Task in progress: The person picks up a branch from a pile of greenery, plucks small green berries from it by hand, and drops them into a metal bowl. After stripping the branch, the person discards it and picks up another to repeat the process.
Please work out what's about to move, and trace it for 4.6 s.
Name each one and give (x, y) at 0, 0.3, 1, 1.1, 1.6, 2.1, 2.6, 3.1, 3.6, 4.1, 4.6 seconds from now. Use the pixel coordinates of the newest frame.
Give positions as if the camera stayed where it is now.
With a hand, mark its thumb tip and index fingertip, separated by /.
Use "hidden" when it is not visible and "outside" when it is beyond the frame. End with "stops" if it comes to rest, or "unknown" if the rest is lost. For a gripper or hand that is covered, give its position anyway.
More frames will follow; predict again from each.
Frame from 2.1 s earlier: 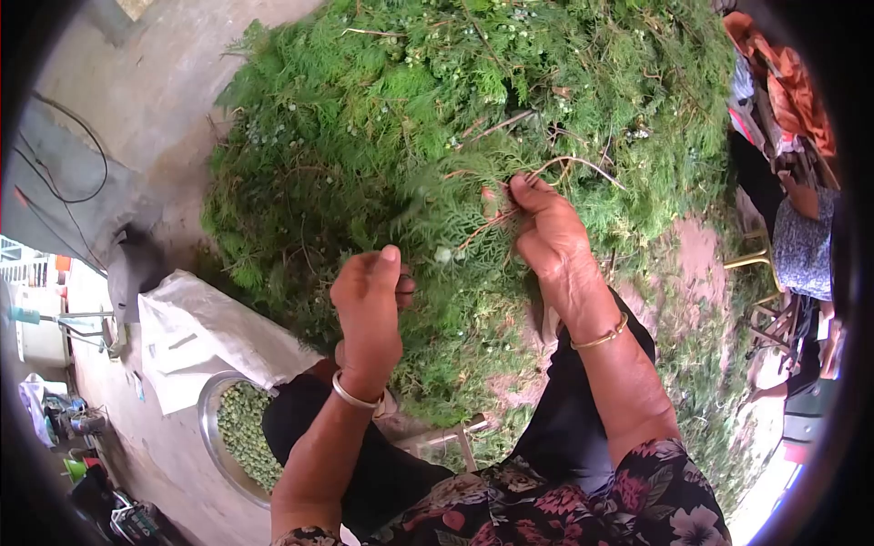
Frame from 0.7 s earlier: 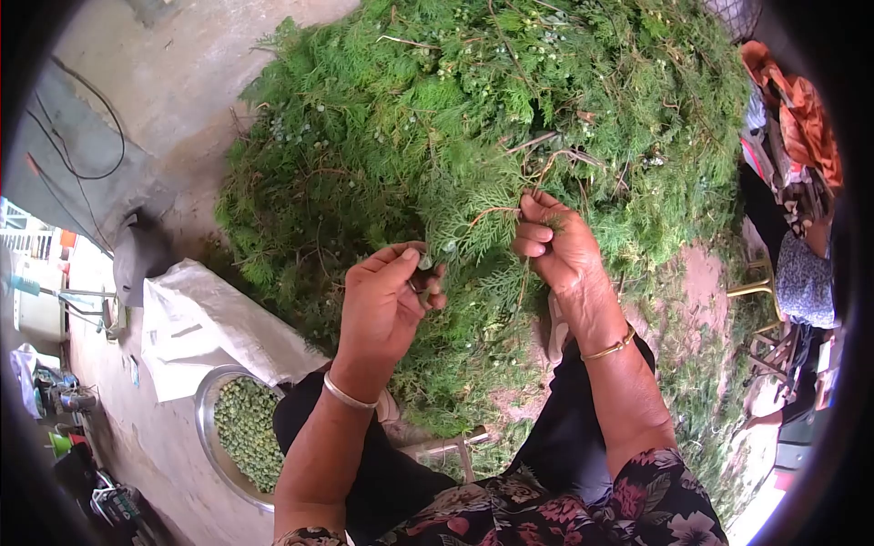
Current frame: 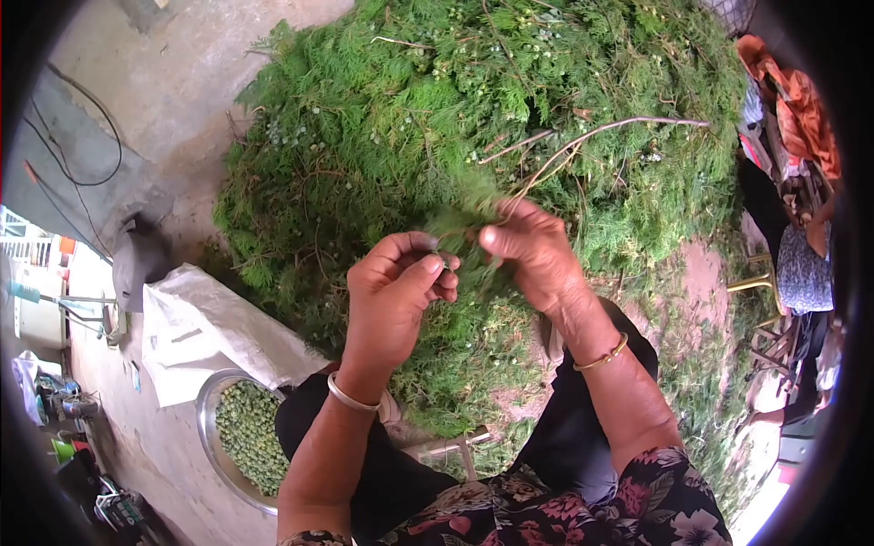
cypress branch with long bare stem: (503, 207) (483, 225) (512, 213) (518, 213) (532, 207) (544, 194) (528, 210) (498, 231) (511, 213) (507, 223) (505, 224)
left hand: (432, 255)/(438, 241) (438, 257)/(438, 248) (369, 236)/(382, 250) (400, 244)/(406, 252) (456, 273)/(431, 301) (472, 324)/(456, 318) (489, 296)/(494, 302) (416, 250)/(444, 268) (491, 311)/(491, 298) (481, 275)/(477, 270) (476, 290)/(477, 295)
right hand: (485, 222)/(488, 209) (449, 270)/(448, 261) (533, 188)/(528, 194) (535, 190)/(534, 196) (509, 205)/(510, 211) (528, 193)/(527, 195) (543, 193)/(548, 193) (500, 212)/(497, 217) (540, 196)/(534, 195) (527, 208)/(527, 204) (526, 208)/(526, 207)

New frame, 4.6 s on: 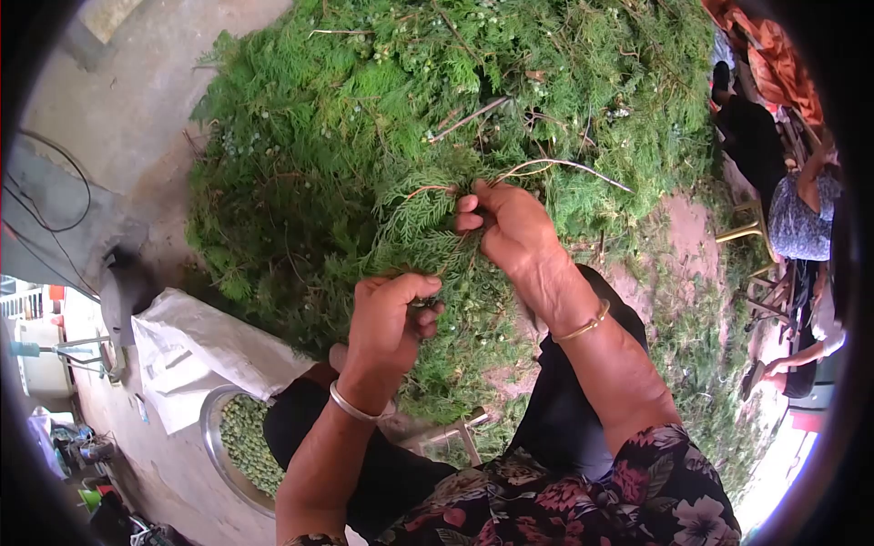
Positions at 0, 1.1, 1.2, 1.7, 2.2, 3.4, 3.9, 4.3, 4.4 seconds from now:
cypress branch with long bare stem: (453, 205) (453, 213) (455, 213) (453, 215) (446, 217) (511, 176) (517, 184) (649, 197) (680, 245)
left hand: (429, 279)/(432, 284) (474, 282)/(471, 261) (473, 278)/(470, 263) (472, 283)/(466, 276) (452, 276)/(477, 278) (356, 280)/(367, 267) (226, 414)/(210, 398) (271, 351)/(261, 328) (320, 339)/(308, 316)
right hand: (477, 183)/(477, 183) (475, 190)/(472, 189) (474, 191)/(473, 189) (478, 190)/(479, 185) (463, 187)/(464, 185) (531, 149)/(530, 151) (532, 152)/(530, 159) (673, 189)/(660, 182) (692, 249)/(682, 248)

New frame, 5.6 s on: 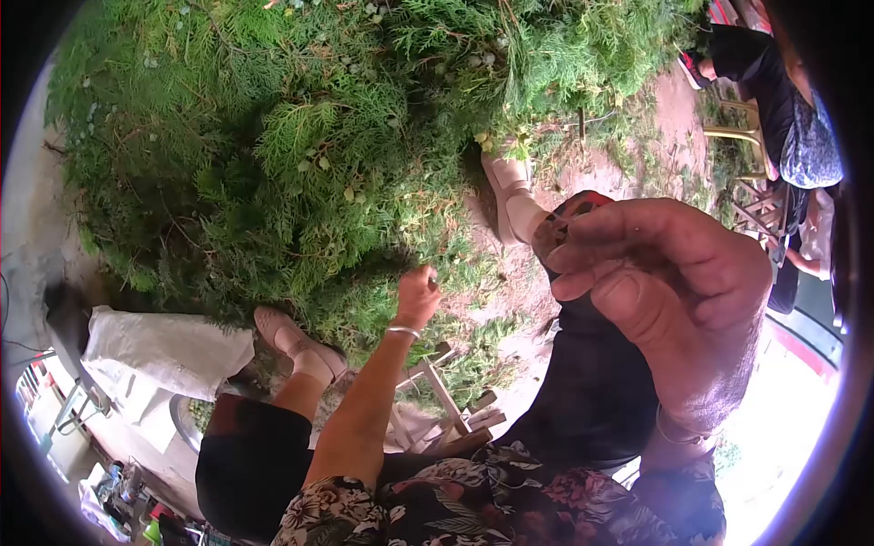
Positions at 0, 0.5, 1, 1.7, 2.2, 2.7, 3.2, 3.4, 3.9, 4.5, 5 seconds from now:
small sprig with green berries: hidden hidden hidden hidden hidden hidden (422, 239) (434, 243) (332, 403) (323, 377) (322, 366)
left hand: (432, 280)/(433, 274) (455, 256)/(454, 253) (427, 287)/(424, 291) (408, 255)/(406, 257) (428, 245)/(432, 245) (398, 259)/(392, 256) (417, 229)/(414, 214) (419, 260)/(399, 220) (318, 437)/(309, 377) (252, 404)/(265, 329) (282, 367)/(278, 304)
right hand: (607, 271)/(593, 215) (602, 329)/(592, 243) (575, 342)/(575, 264) (557, 365)/(554, 275) (568, 314)/(565, 248) (542, 346)/(541, 272) (509, 324)/(524, 241) (454, 347)/(492, 228) (375, 398)/(377, 388) (401, 428)/(381, 319) (440, 372)/(439, 371)

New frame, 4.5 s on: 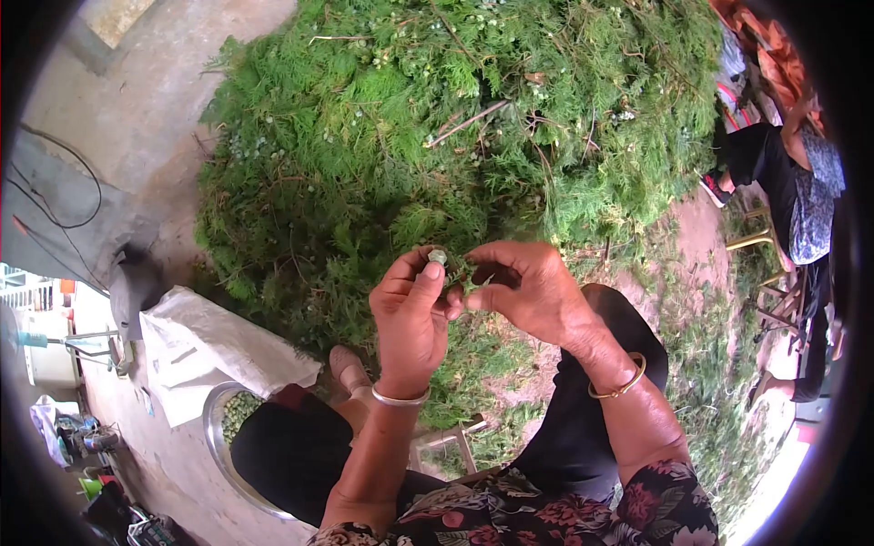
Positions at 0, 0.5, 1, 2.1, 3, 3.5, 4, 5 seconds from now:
left hand: (432, 263)/(440, 251) (444, 259)/(446, 246) (450, 268)/(456, 253) (225, 439)/(224, 432) (392, 340)/(391, 327) (411, 294)/(420, 296) (453, 334)/(465, 331) (487, 290)/(492, 280)
right hand: (472, 296)/(474, 262) (490, 267)/(490, 265) (484, 287)/(484, 265) (524, 314)/(512, 307) (503, 312)/(504, 309) (499, 280)/(493, 270) (521, 213)/(531, 231) (552, 220)/(544, 231)

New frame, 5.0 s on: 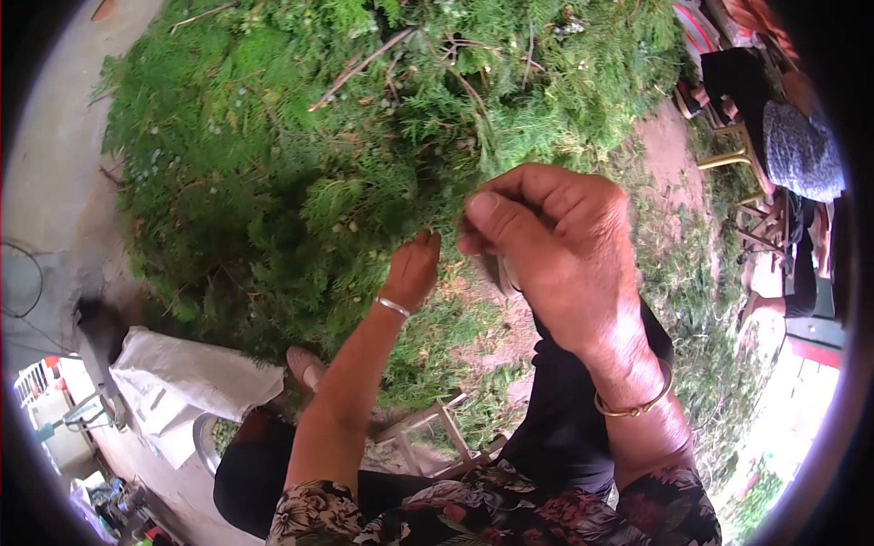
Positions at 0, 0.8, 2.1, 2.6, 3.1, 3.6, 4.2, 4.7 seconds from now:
short forked cypress branch: hidden hidden (300, 353) (317, 299) (286, 334) (315, 303) (323, 323) (303, 316)
left hand: (431, 260)/(435, 247) (402, 314)/(406, 300) (297, 388)/(287, 344) (235, 349)/(208, 325) (251, 333)/(260, 330) (334, 344)/(293, 319) (318, 333)/(303, 312) (221, 331)/(233, 299)
right hand: (480, 203)/(471, 219) (410, 241)/(422, 249) (289, 336)/(300, 331) (308, 269)/(323, 272) (273, 306)/(291, 317) (308, 264)/(314, 275) (316, 286)/(330, 298) (302, 273)/(308, 288)

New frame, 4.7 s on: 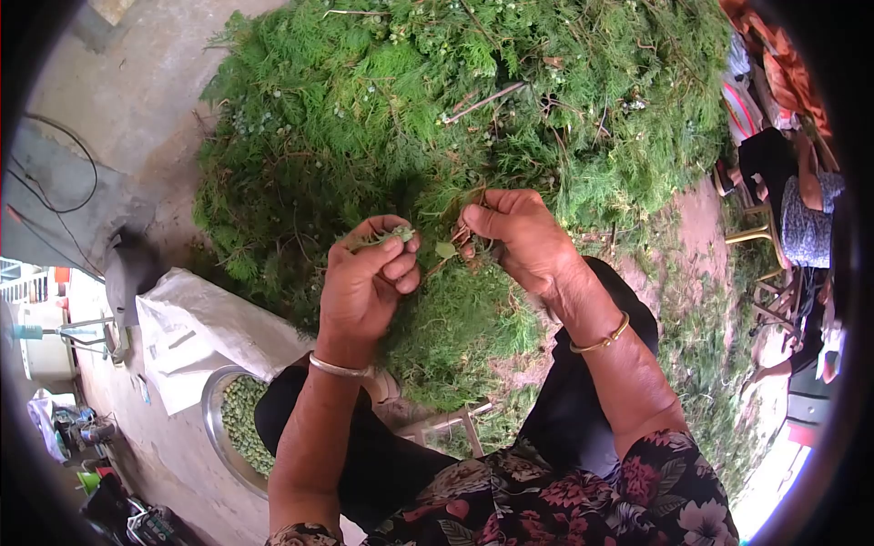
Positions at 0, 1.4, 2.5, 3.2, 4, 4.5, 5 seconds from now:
handful of green berries: (402, 235) (392, 255) (360, 257) hidden hidden hidden hidden
bushy bright green cypress branch: hidden hidden hidden (435, 213) (435, 213) (453, 227) (422, 192)
left hand: (391, 235)/(402, 219) (386, 243)/(399, 235) (339, 242)/(363, 244) (225, 399)/(229, 399) (444, 222)/(445, 198) (455, 251)/(459, 245) (434, 247)/(434, 247)
right hand: (466, 214)/(464, 227) (459, 214)/(458, 228) (489, 228)/(486, 219) (509, 247)/(523, 230) (550, 212)/(553, 215) (561, 212)/(566, 216) (464, 274)/(493, 253)

